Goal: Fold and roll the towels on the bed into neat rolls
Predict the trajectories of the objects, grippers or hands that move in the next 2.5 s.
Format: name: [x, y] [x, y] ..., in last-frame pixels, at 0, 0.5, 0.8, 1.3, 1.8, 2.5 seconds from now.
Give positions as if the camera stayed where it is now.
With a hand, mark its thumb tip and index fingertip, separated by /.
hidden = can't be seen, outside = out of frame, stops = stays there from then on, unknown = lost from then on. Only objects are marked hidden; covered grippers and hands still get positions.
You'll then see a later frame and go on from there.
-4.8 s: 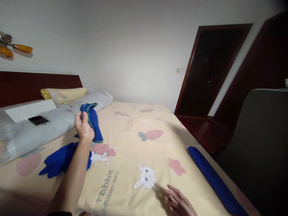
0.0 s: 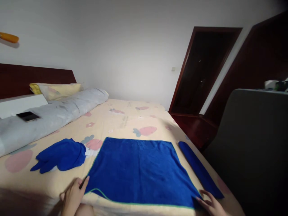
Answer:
left hand: [85, 181]/[84, 184] [85, 184]/[86, 178] [133, 173]/[135, 162] [97, 175]/[94, 165] [118, 156]/[118, 149] [126, 148]/[126, 143]
right hand: [198, 195]/[198, 192] [195, 190]/[195, 184] [139, 174]/[138, 163] [173, 177]/[176, 167] [152, 160]/[154, 153] [139, 150]/[140, 144]

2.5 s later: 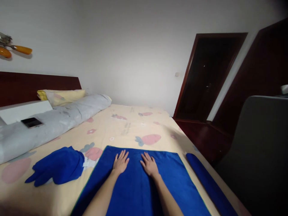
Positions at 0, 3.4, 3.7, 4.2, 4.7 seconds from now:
blue towel with green trim: [140, 181] [143, 181] [137, 179] [138, 158] [138, 157]
left hand: [127, 159]/[128, 152] [141, 142]/[139, 140] [124, 128]/[124, 129] [105, 130]/[106, 128] [104, 130]/[103, 130]

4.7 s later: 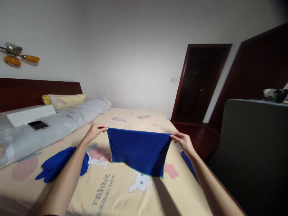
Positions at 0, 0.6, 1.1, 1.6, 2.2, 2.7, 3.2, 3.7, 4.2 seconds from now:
blue towel with green trim: [138, 151] [139, 134] [139, 165] [138, 177] [139, 177] [139, 177] [139, 177] [138, 177] [139, 174]
left hand: [109, 129]/[107, 129] [113, 119]/[112, 120] [108, 176]/[108, 179] [101, 195]/[97, 202] [131, 186]/[129, 173] [116, 189]/[114, 176] [132, 170]/[133, 162] [114, 170]/[115, 162] [136, 165]/[137, 158]
right hand: [169, 135]/[170, 136] [166, 123]/[166, 124] [172, 181]/[171, 183] [179, 210]/[175, 210] [139, 188]/[141, 175] [161, 194]/[163, 182] [135, 172]/[135, 164] [157, 173]/[161, 166] [137, 164]/[136, 157]

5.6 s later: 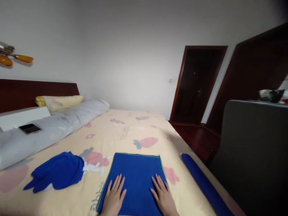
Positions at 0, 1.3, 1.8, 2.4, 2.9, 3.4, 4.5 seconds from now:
blue towel with green trim: [137, 182] [137, 184] [137, 184] [138, 180] [137, 176] stops
left hand: [124, 190]/[125, 177] [108, 212]/[114, 197] [98, 210]/[105, 202] [102, 194]/[105, 193] [105, 183]/[108, 181] [109, 191]/[119, 180] [105, 193]/[113, 188]
right hand: [151, 190]/[152, 177] [161, 212]/[159, 197] outside/[172, 211] [174, 205]/[171, 203] [170, 191]/[169, 194] [163, 193]/[159, 184] [167, 202]/[160, 191]

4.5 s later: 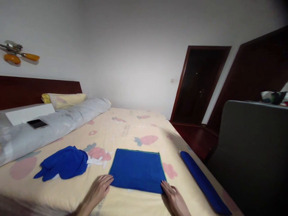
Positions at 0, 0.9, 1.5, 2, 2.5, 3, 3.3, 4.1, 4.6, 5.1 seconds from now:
blue towel with green trim: [137, 170] [137, 164] [137, 164] [137, 164] [137, 171] [137, 172] [137, 171] [137, 171] [137, 170] [137, 165]
left hand: [107, 184]/[115, 179] [113, 169]/[115, 161] [120, 177]/[123, 167] [110, 174]/[118, 167] [106, 181]/[115, 176] [109, 176]/[109, 175] [107, 174]/[110, 167] [116, 181]/[121, 170] [109, 177]/[115, 170] [112, 162]/[113, 159]
right hand: [165, 193]/[159, 184] [161, 175]/[159, 168] [151, 182]/[151, 171] [166, 182]/[159, 173] [171, 188]/[163, 180] [167, 181]/[165, 181] [168, 180]/[166, 174] [159, 185]/[158, 174] [165, 181]/[163, 175] [162, 166]/[164, 167]

